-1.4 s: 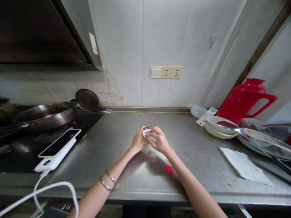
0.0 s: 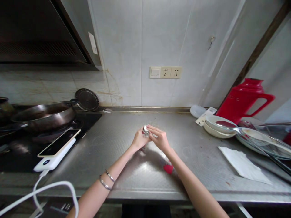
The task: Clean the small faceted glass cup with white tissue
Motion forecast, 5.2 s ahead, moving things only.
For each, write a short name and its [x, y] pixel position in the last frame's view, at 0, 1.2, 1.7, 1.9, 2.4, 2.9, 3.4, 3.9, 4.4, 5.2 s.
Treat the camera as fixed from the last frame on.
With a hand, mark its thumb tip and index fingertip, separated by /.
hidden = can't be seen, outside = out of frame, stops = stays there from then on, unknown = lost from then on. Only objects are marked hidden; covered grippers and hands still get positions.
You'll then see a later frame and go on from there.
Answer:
small folded white tissue: [145, 128] [150, 124] [150, 125] [152, 125] [152, 125] [155, 122] [146, 130] [150, 126] [144, 130] [152, 123]
left hand: [152, 138]/[149, 131] [152, 136]/[149, 129] [153, 141]/[147, 123] [154, 141]/[150, 126] [155, 140]/[150, 128] [153, 141]/[147, 127] [154, 141]/[151, 129] [156, 141]/[153, 134] [152, 136]/[149, 130] [151, 132]/[148, 131]
right hand: [149, 132]/[145, 130] [149, 133]/[148, 124] [152, 127]/[150, 126] [153, 126]/[151, 127] [154, 127]/[151, 124] [159, 124]/[155, 123] [152, 132]/[146, 131] [153, 128]/[149, 126] [151, 132]/[144, 130] [157, 128]/[151, 124]

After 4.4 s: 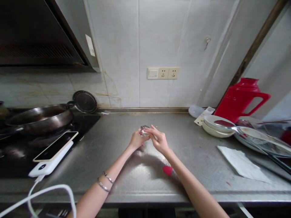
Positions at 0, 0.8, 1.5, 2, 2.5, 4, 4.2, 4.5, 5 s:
small folded white tissue: [143, 131] [150, 124] [153, 124] [146, 125] [149, 124] [143, 128] [141, 130] [147, 128] [147, 126]
left hand: [150, 137]/[148, 131] [150, 134]/[147, 132] [151, 134]/[148, 134] [149, 129]/[148, 137] [154, 141]/[144, 123] [151, 142]/[146, 130] [152, 140]/[146, 130] [150, 138]/[144, 129] [153, 139]/[149, 132]
right hand: [150, 133]/[143, 131] [155, 128]/[150, 125] [156, 125]/[153, 125] [147, 141]/[146, 124] [146, 133]/[148, 124] [150, 134]/[144, 128] [148, 136]/[141, 130] [152, 130]/[147, 128] [152, 130]/[146, 127]

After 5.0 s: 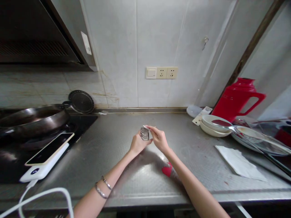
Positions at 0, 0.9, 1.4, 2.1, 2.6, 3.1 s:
left hand: [152, 140]/[147, 133] [152, 140]/[149, 134] [151, 138]/[147, 134] [153, 141]/[142, 124] [153, 143]/[147, 125] [154, 144]/[147, 128]
right hand: [150, 130]/[145, 128] [150, 132]/[143, 129] [155, 128]/[150, 127] [146, 135]/[147, 125] [153, 124]/[147, 129] unknown

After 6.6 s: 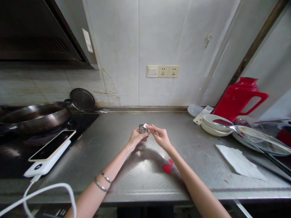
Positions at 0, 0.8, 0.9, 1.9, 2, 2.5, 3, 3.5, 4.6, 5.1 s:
small faceted glass cup: [143, 130] [144, 131] [146, 130] [148, 134] [148, 134] [147, 133] [147, 136] [147, 133] [147, 133] [144, 129]
small folded white tissue: [145, 126] [145, 123] [147, 123] [151, 126] [151, 126] [151, 127] [143, 131] [154, 122] [147, 125] [140, 131]
left hand: [151, 132]/[147, 130] [148, 128]/[151, 131] [147, 128]/[150, 129] [154, 143]/[150, 127] [154, 143]/[150, 127] [153, 142]/[149, 128] [153, 140]/[151, 130] [154, 140]/[148, 130] [152, 139]/[148, 130] [147, 135]/[146, 132]
right hand: [150, 130]/[145, 128] [144, 140]/[145, 123] [145, 137]/[146, 122] [153, 126]/[147, 126] [153, 126]/[147, 126] [155, 126]/[148, 126] [149, 134]/[142, 131] [158, 124]/[154, 121] [151, 129]/[145, 126] [146, 138]/[137, 134]

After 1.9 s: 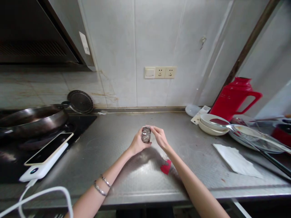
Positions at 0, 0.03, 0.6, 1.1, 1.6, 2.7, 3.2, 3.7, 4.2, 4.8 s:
small faceted glass cup: [146, 135] [146, 135] [145, 134] [144, 137] [144, 134] [145, 134] [142, 130] [143, 133] [141, 130] [139, 129]
small folded white tissue: [148, 127] [148, 127] [148, 128] [141, 132] [151, 123] [144, 126] [137, 132] [140, 130] [145, 129] [144, 131]
left hand: [151, 144]/[147, 128] [151, 144]/[147, 128] [151, 143]/[146, 129] [151, 141]/[149, 131] [152, 141]/[146, 131] [150, 140]/[146, 131] [145, 136]/[144, 133] [148, 137]/[146, 133] [147, 136]/[145, 134] [146, 133]/[143, 133]
right hand: [151, 127]/[145, 127] [151, 127]/[145, 127] [152, 127]/[146, 127] [146, 135]/[139, 132] [155, 124]/[151, 122] [148, 130]/[142, 128] [143, 139]/[135, 135] [148, 134]/[139, 131] [150, 132]/[143, 130] [148, 132]/[143, 132]

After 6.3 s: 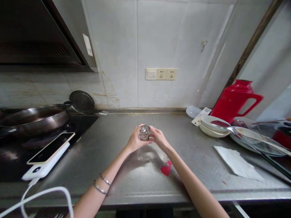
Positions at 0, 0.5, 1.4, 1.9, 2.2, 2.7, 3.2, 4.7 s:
small faceted glass cup: [145, 133] [147, 136] [146, 135] [146, 134] [145, 133] [147, 135] [145, 135] [140, 129]
small folded white tissue: [147, 126] [147, 126] [143, 137] [149, 126] [148, 128] [147, 127] [143, 131] [142, 132]
right hand: [151, 127]/[144, 129] [152, 128]/[146, 128] [146, 138]/[139, 136] [152, 127]/[147, 127] [150, 131]/[145, 128] [151, 128]/[146, 126] [148, 135]/[142, 132] [147, 136]/[141, 132]

